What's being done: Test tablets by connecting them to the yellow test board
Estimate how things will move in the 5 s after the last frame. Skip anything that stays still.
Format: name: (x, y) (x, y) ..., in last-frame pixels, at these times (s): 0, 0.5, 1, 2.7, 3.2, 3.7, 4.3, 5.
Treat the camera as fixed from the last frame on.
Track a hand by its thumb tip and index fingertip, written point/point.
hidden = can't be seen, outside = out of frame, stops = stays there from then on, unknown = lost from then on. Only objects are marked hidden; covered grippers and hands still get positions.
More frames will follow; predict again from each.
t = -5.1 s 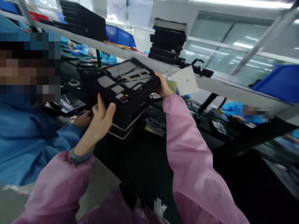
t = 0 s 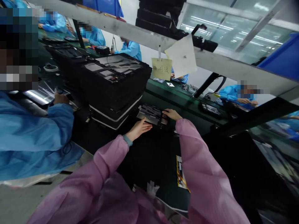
black tablet: (152, 116) (154, 116) (154, 116) (147, 114) (151, 115) (153, 115) (153, 113) (143, 157)
left hand: (147, 118)/(150, 122) (151, 125)/(153, 123) (131, 119)/(136, 117) unknown
right hand: (161, 111)/(163, 112) (160, 110)/(162, 111) (160, 109)/(161, 108) (136, 103)/(134, 101) (151, 107)/(152, 106) (154, 108)/(156, 110) (156, 107)/(157, 109) (147, 136)/(146, 137)

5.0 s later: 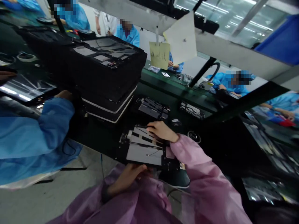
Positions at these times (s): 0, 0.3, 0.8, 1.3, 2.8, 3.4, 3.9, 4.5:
black tablet: (146, 147) (138, 152) (141, 152) (144, 155) (194, 136) (146, 148) (144, 150) (147, 144)
orange ribbon cable: hidden hidden (187, 170) (187, 170) (187, 170) (187, 170) (187, 170) (184, 160)
left hand: (148, 162)/(150, 167) (141, 170)/(144, 181) (133, 147)/(135, 147) (121, 141)/(125, 141) (122, 139)/(122, 133) (127, 137)/(125, 135) (125, 145)/(124, 138) (181, 160)/(181, 161)
right hand: (148, 127)/(146, 129) (146, 137)/(142, 136) (156, 161)/(153, 156) (123, 147)/(123, 142) (211, 112)/(204, 114) (170, 144)/(165, 145) (169, 149)/(164, 149) (189, 161)/(187, 158)

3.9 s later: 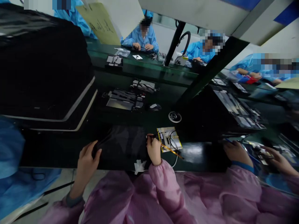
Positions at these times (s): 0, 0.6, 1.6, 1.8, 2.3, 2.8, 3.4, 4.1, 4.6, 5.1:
orange ribbon cable: (170, 150) (166, 143) (160, 145) (160, 146) (161, 145) (161, 144) (166, 147) (167, 152) stops
left hand: (99, 150)/(97, 142) (163, 143)/(164, 144) (158, 142)/(157, 144) (158, 142)/(157, 143) (158, 142)/(157, 144) (158, 141)/(157, 143) (159, 144)/(160, 141) (171, 167)/(174, 170) (163, 161)/(166, 164) (163, 161)/(165, 164)
right hand: (149, 137)/(146, 137) (170, 142)/(168, 140) (165, 142)/(161, 140) (165, 142)/(161, 140) (165, 142)/(161, 141) (163, 145)/(160, 143) (175, 143)/(170, 138) (177, 156)/(175, 156) (176, 156)/(171, 154) (170, 160)/(169, 150)

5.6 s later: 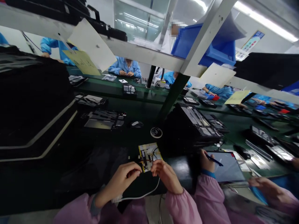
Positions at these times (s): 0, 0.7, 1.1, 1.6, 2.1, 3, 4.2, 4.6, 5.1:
orange ribbon cable: (144, 168) (138, 160) (139, 161) (139, 161) (139, 161) (144, 170) (143, 164) stops
left hand: (140, 171)/(142, 175) (134, 165)/(136, 167) (135, 165)/(136, 167) (135, 165)/(135, 167) (135, 165)/(136, 168) (136, 172)/(138, 174) (67, 166)/(72, 160) (65, 159)/(72, 154) (65, 160)/(71, 155)
right hand: (165, 165)/(153, 165) (139, 163)/(136, 167) (139, 165)/(135, 167) (139, 165)/(136, 168) (138, 166)/(136, 169) (151, 151)/(148, 149) (106, 192)/(100, 184) (106, 167)/(104, 158) (126, 179)/(122, 171)

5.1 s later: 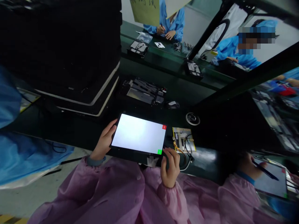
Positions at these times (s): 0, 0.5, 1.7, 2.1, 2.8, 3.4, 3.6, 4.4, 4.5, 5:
left hand: (116, 125)/(117, 121) (116, 126)/(116, 121) (121, 129)/(118, 121) (113, 125)/(117, 121) (116, 126)/(118, 122) (117, 127)/(117, 124) (116, 127)/(116, 123) (120, 128)/(123, 120) (124, 129)/(125, 120) (126, 132)/(123, 122)
right hand: (165, 158)/(163, 150) (154, 149)/(153, 138) (191, 176)/(189, 178) (163, 160)/(163, 150) (149, 160)/(146, 151) (204, 157)/(201, 152) (194, 159)/(190, 152) (150, 147)/(150, 140) (143, 139)/(142, 132) (165, 158)/(163, 151)

